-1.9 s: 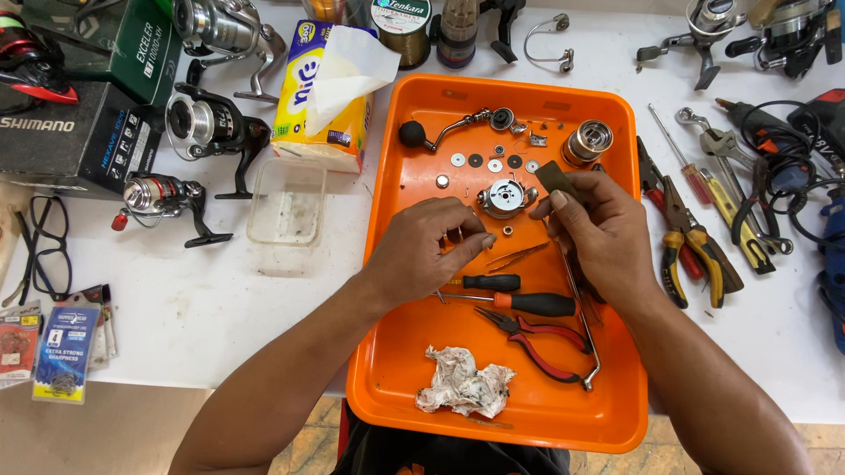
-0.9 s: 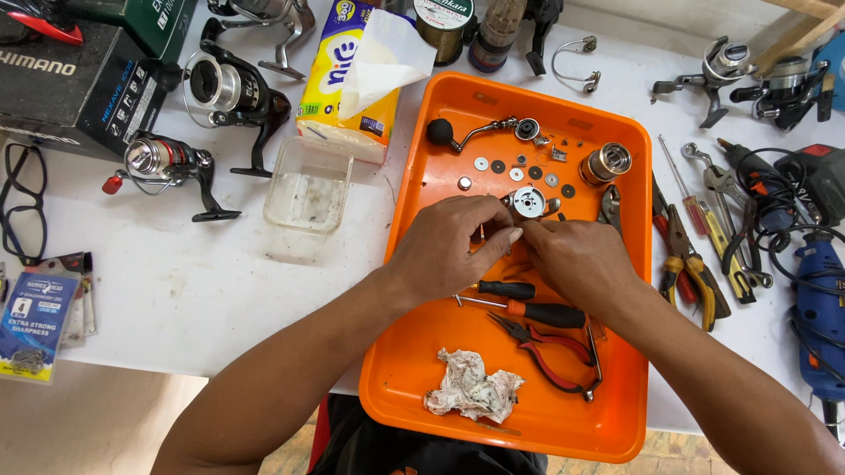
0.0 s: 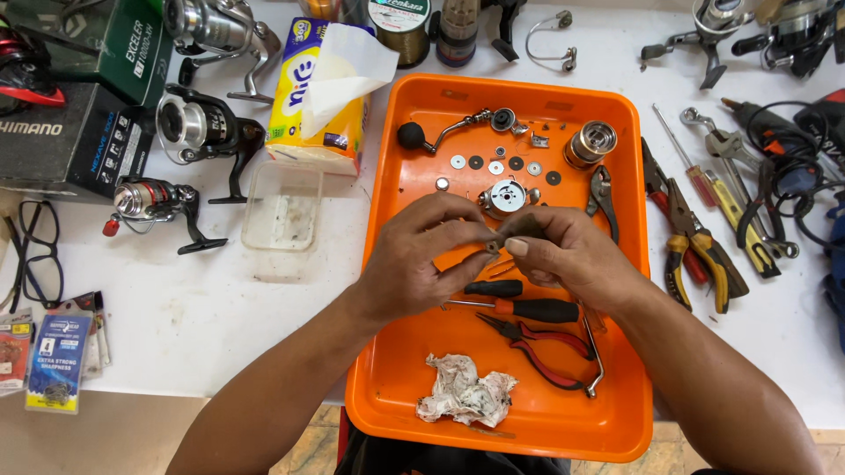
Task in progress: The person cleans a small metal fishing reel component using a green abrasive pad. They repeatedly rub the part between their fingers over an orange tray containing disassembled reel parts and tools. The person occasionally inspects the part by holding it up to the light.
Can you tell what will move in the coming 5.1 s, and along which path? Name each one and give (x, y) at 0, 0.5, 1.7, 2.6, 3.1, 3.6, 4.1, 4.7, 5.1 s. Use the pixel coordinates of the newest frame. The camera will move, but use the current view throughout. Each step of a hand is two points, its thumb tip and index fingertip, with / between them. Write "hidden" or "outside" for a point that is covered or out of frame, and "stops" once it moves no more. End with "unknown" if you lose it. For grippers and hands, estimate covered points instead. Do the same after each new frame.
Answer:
green abrasive pad: (526, 231) (511, 221) (497, 229) (495, 227) (499, 223) (498, 222) (498, 225) (499, 224) (496, 232)
left hand: (494, 247)/(500, 237) (483, 247)/(487, 240) (495, 289)/(510, 229) (493, 292)/(511, 231) (492, 288)/(507, 216) (494, 296)/(512, 221) (494, 292)/(514, 216) (494, 291)/(515, 216) (500, 298)/(523, 239)
right hand: (514, 245)/(497, 247) (514, 232)/(495, 232) (504, 235)/(502, 245) (506, 232)/(510, 247) (505, 230)/(503, 239) (507, 224)/(507, 239) (508, 226)/(506, 238) (506, 226)/(507, 240) (506, 239)/(511, 246)

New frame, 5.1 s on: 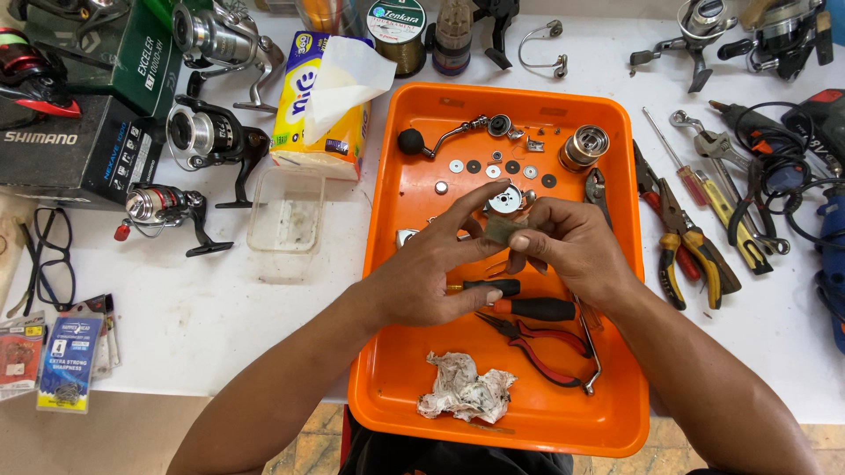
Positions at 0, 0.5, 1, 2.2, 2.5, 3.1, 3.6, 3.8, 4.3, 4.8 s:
left hand: (506, 296)/(530, 237) (498, 284)/(520, 217) (503, 288)/(524, 225) (499, 290)/(523, 218) (500, 290)/(523, 213) (500, 291)/(521, 214) (496, 289)/(517, 207) (495, 286)/(514, 210) (490, 244)/(499, 224) (484, 241)/(488, 227)
right hand: (512, 237)/(517, 245) (515, 225)/(512, 235) (516, 228)/(515, 237) (512, 225)/(514, 239) (512, 224)/(512, 239) (514, 224)/(511, 234) (511, 222)/(508, 237) (518, 218)/(505, 231) (513, 222)/(484, 243) (510, 218)/(495, 246)

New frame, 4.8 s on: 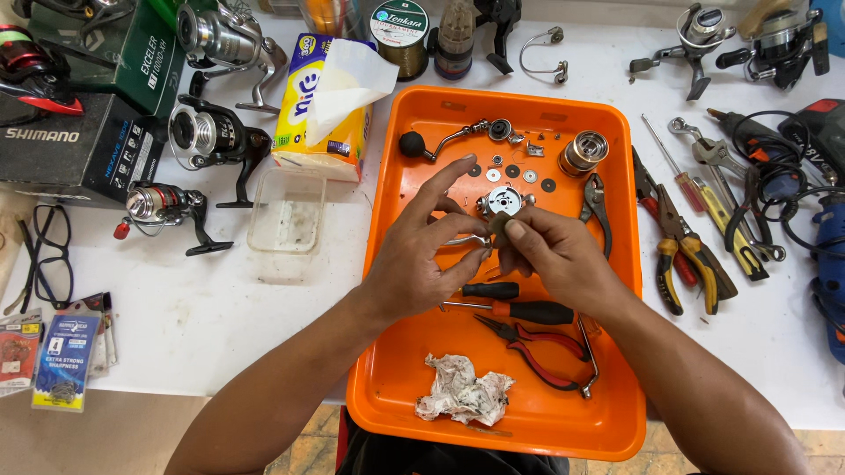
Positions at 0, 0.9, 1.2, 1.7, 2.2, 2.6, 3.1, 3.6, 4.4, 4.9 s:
green abrasive pad: (500, 227) (515, 218) (511, 229) (499, 235) (513, 247) (508, 237) (509, 241) (508, 249) stops
left hand: (485, 244)/(489, 230) (491, 242)/(482, 232) (494, 244)/(482, 236) (480, 229)/(483, 223) (488, 247)/(496, 239) (496, 263)/(514, 220) (487, 242)/(483, 243) (484, 250)/(485, 249) (484, 242)/(485, 235) (489, 250)/(487, 238)
right hand: (511, 222)/(496, 249) (526, 215)/(507, 240) (518, 234)/(511, 251) (506, 244)/(487, 230) (493, 255)/(489, 255) (507, 243)/(504, 240) (500, 244)/(494, 244) (499, 253)/(499, 253) stops

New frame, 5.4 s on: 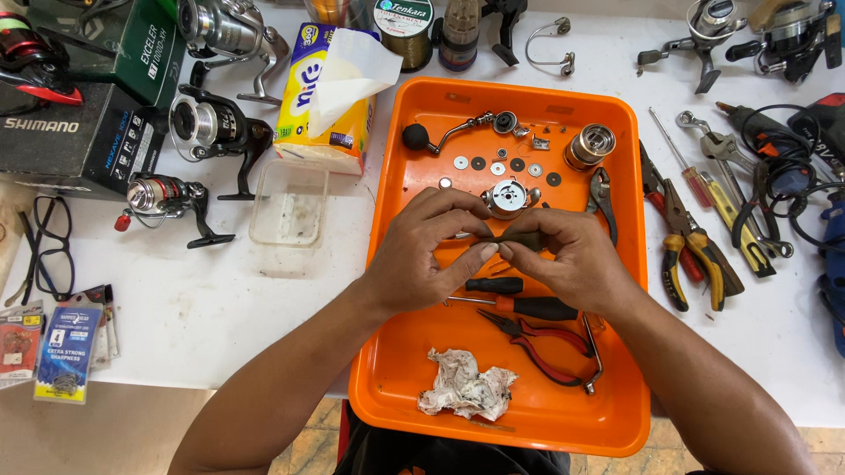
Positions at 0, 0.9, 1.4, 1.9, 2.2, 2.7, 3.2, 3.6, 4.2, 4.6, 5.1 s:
green abrasive pad: (515, 240) (511, 245) (503, 237) (501, 239) (503, 238) (498, 237) (509, 209) (516, 210) (500, 250) (488, 273) (511, 236)
left hand: (493, 245)/(489, 237) (494, 244)/(491, 236) (495, 243)/(492, 232) (492, 245)/(496, 228) (495, 251)/(496, 222) (499, 248)/(496, 229) (484, 236)/(493, 221) (482, 239)/(489, 231) (501, 249)/(497, 239) (502, 268)/(499, 251) (493, 243)/(498, 237)
right hand: (503, 245)/(502, 244) (501, 250)/(503, 245) (501, 242)/(497, 246) (503, 245)/(497, 244) (505, 235)/(494, 241) (508, 233)/(489, 255) (528, 210)/(509, 214) (529, 214)/(521, 217) (510, 246)/(516, 257) (498, 252)/(492, 259) (527, 217)/(519, 247)

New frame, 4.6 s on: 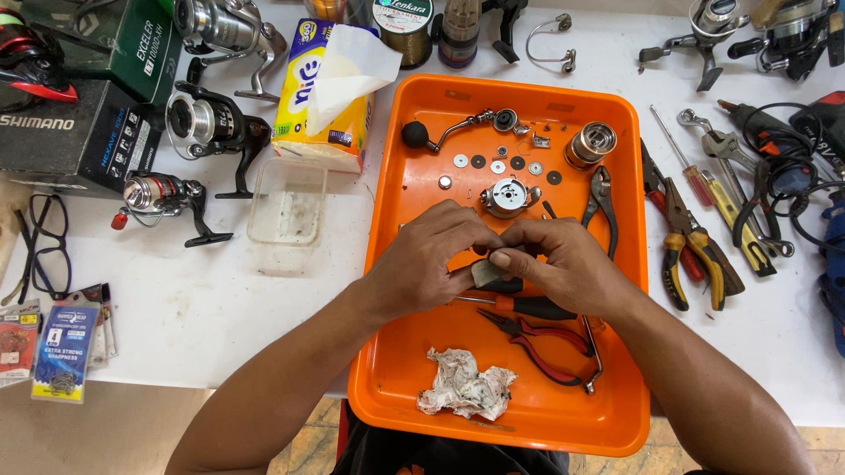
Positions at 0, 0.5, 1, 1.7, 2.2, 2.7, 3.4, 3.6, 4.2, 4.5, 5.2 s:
green abrasive pad: (488, 272) (511, 235) (488, 260) (487, 264) (520, 223) (495, 261) (521, 219) (507, 236) (494, 261) stops
left hand: (503, 267)/(499, 250) (494, 243)/(498, 236) (493, 254)/(499, 251) (498, 261)/(494, 255) (489, 246)/(494, 241) (498, 257)/(498, 252) (488, 245)/(494, 237) (488, 247)/(494, 240) (494, 259)/(496, 257) stops
right hand: (498, 251)/(492, 258) (528, 216)/(519, 246) (496, 252)/(499, 268) (497, 257)/(499, 275) (530, 213)/(518, 247) (503, 242)/(500, 267) (534, 212)/(522, 238) (520, 237)/(513, 252) (499, 256)/(498, 272) (503, 253)/(502, 269) (497, 256)/(503, 281)

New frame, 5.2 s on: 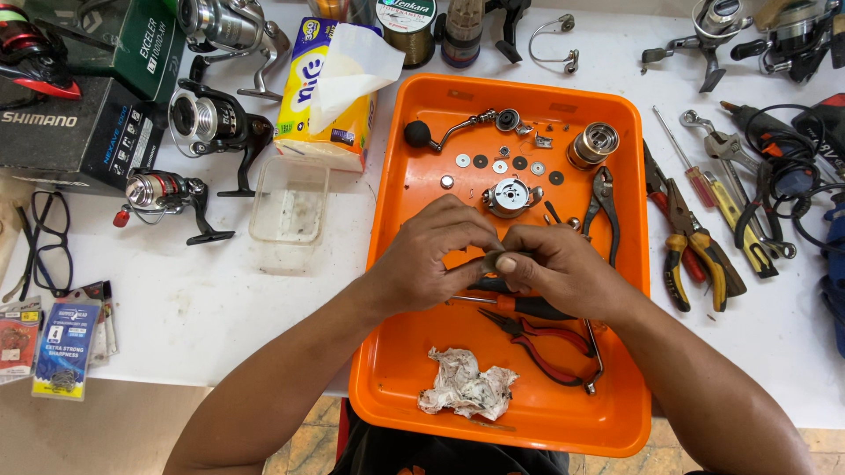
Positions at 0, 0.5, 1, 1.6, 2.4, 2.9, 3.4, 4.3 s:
green abrasive pad: (495, 261) (487, 274) (483, 287) (487, 300) (511, 276) (491, 277) (495, 272) (521, 235)
left hand: (501, 259)/(500, 251) (492, 264)/(496, 265) (492, 279)/(494, 280) (496, 287)/(495, 287) (499, 280)/(497, 275) (501, 269)/(498, 266) (500, 267)/(497, 266) (495, 258)/(495, 246)
right hand: (499, 256)/(504, 281) (494, 269)/(502, 294) (491, 297)/(500, 305) (495, 304)/(502, 312) (518, 263)/(509, 291) (499, 269)/(506, 297) (502, 271)/(499, 297) (529, 232)/(526, 257)

